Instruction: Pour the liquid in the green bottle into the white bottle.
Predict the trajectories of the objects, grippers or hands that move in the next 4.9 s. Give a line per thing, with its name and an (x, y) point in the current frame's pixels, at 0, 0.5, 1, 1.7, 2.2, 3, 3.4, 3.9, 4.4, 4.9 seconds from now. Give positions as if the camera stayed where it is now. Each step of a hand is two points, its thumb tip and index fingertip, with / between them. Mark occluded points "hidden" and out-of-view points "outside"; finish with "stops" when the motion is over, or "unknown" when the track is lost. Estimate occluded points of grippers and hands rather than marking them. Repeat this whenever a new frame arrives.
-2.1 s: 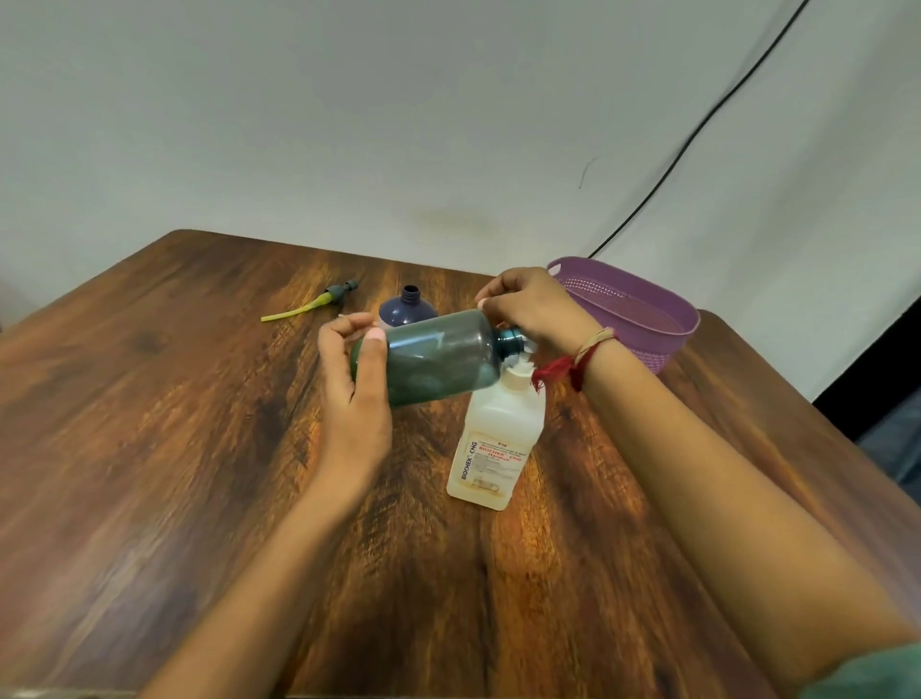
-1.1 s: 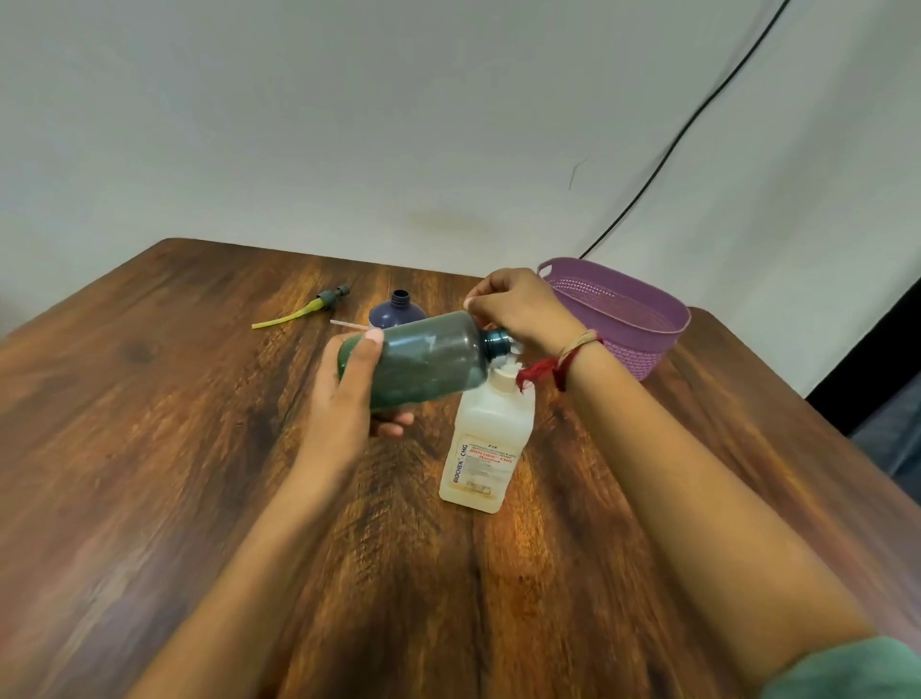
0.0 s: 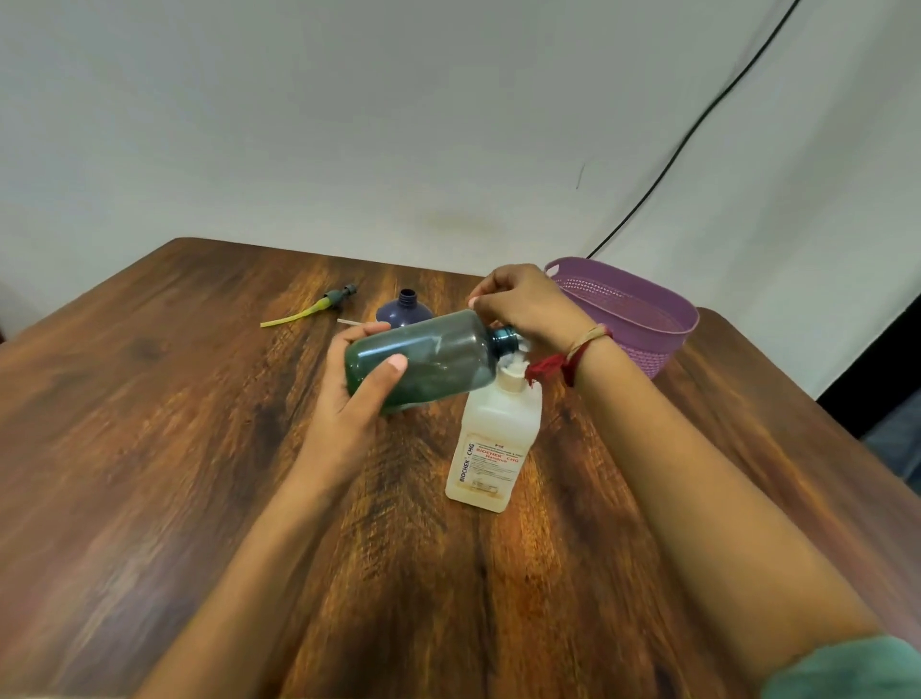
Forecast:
left hand: (399, 366)/(390, 324) (397, 365)/(383, 321) (403, 360)/(396, 326) (398, 354)/(397, 331) (374, 338)/(391, 328) (357, 337)/(396, 328) (359, 348)/(391, 325) (358, 351)/(398, 339) (356, 354)/(394, 335) (358, 359)/(393, 338)
right hand: (476, 303)/(469, 305) (474, 317)/(464, 312) (472, 312)/(465, 311) (477, 297)/(470, 300) (480, 310)/(467, 309) (473, 292)/(470, 306) (473, 297)/(468, 308) (473, 307)/(467, 316) (459, 294)/(459, 310) (470, 303)/(467, 309)

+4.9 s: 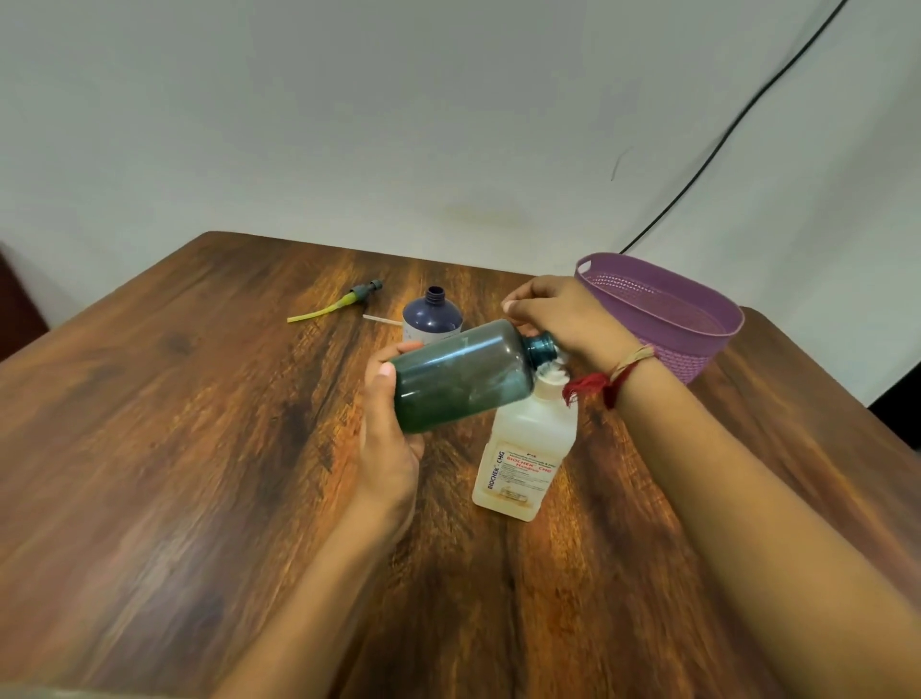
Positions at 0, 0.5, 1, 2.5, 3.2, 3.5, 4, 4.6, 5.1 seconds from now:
left hand: (388, 364)/(425, 341) (388, 359)/(426, 340) (388, 365)/(426, 348) (395, 352)/(434, 376) (395, 347)/(436, 371) (398, 350)/(435, 372) (400, 357)/(439, 377) (399, 354)/(438, 373) (399, 360)/(442, 380)

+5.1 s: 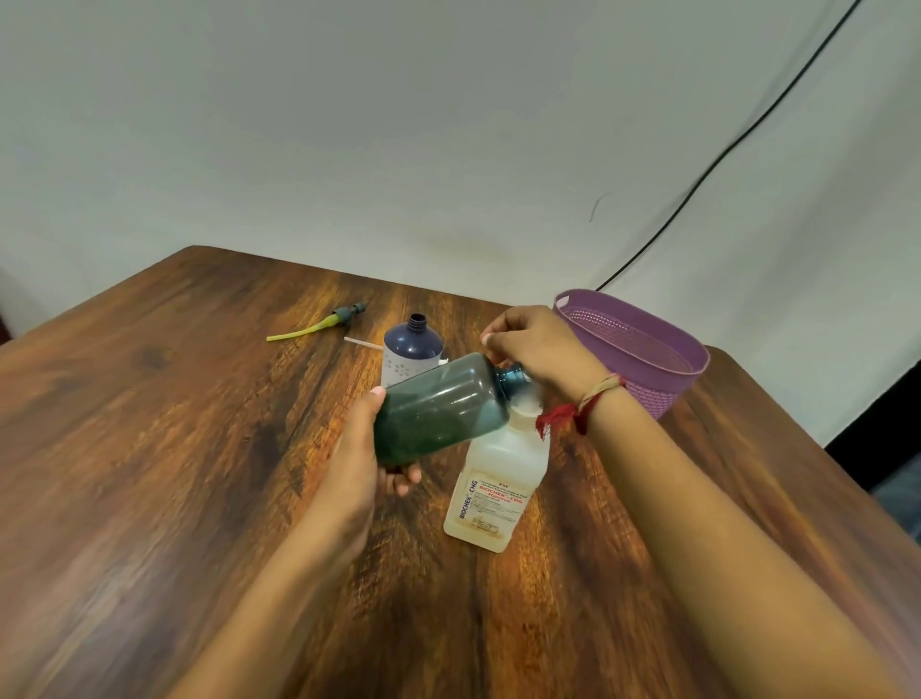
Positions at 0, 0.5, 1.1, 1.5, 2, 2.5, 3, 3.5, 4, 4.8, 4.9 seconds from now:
left hand: (379, 385)/(421, 406) (378, 380)/(420, 402) (376, 384)/(416, 403) (378, 381)/(421, 400) (377, 379)/(414, 400) (376, 374)/(411, 395) (376, 373)/(407, 391) (376, 377)/(411, 388) stops

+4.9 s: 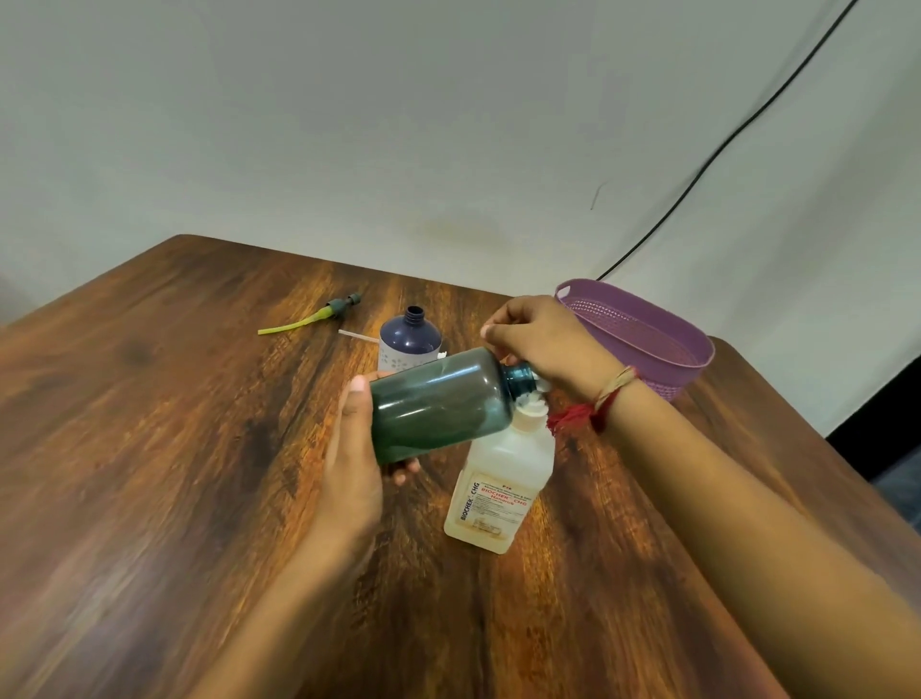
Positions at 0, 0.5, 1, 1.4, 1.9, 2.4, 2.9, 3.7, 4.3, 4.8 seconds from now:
left hand: (360, 381)/(408, 383) (359, 384)/(403, 379) (362, 381)/(405, 377) (365, 375)/(406, 373) (363, 374)/(405, 374) (364, 364)/(406, 376) (361, 374)/(401, 378) (362, 364)/(402, 360) (357, 368)/(398, 366) (354, 370)/(394, 363)
right hand: (482, 326)/(478, 339) (480, 332)/(475, 342) (476, 314)/(482, 343) (472, 319)/(479, 348) (467, 338)/(475, 360) (470, 324)/(477, 342) (472, 321)/(494, 351) (494, 324)/(514, 344) (490, 326)/(512, 345) (487, 340)/(503, 359)

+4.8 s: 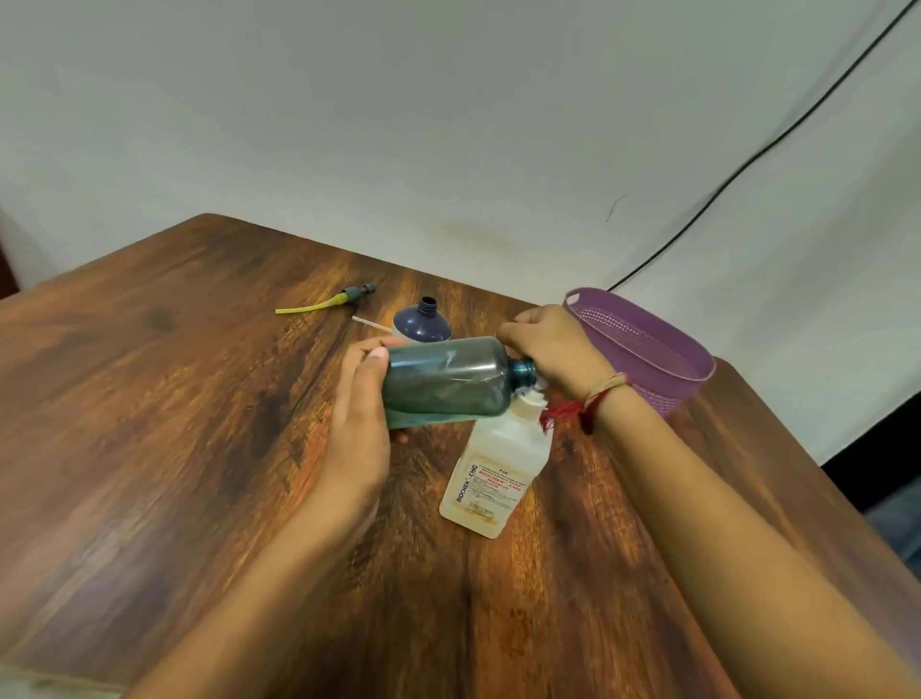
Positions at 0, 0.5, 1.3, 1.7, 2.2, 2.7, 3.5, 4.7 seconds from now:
left hand: (373, 344)/(410, 342) (383, 338)/(415, 340) (382, 365)/(411, 336) (375, 354)/(421, 358) (371, 348)/(428, 374) (392, 364)/(429, 378) (387, 355)/(427, 370) (384, 341)/(417, 362)

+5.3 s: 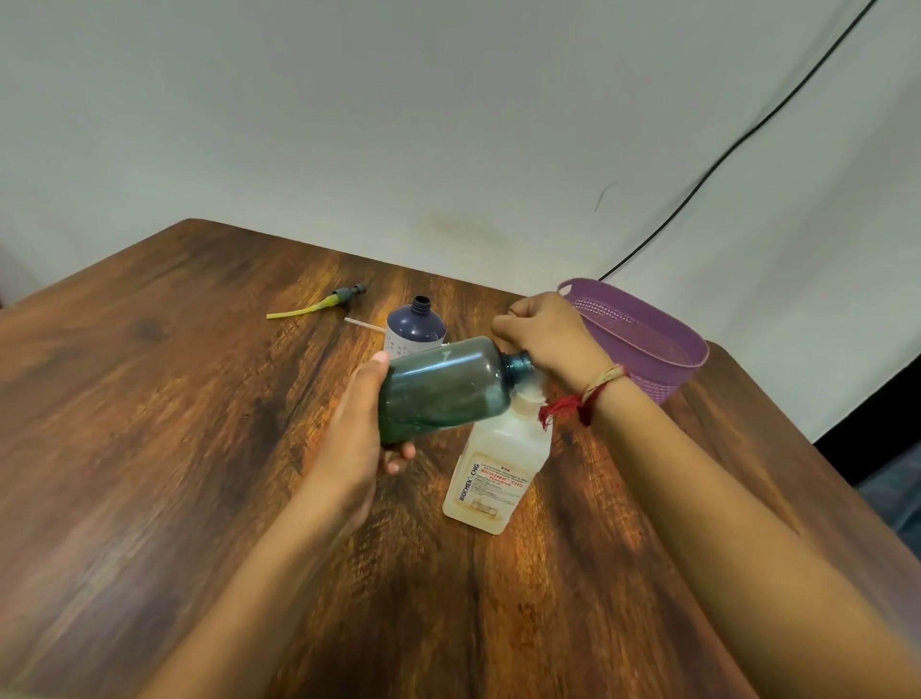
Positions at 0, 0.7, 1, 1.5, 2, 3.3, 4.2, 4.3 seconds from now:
right hand: (492, 322)/(517, 338) (492, 317)/(513, 337) (495, 314)/(515, 337) (481, 306)/(507, 339) (494, 309)/(499, 346) (485, 315)/(490, 324) (491, 327)/(508, 346) (487, 330)/(498, 348)

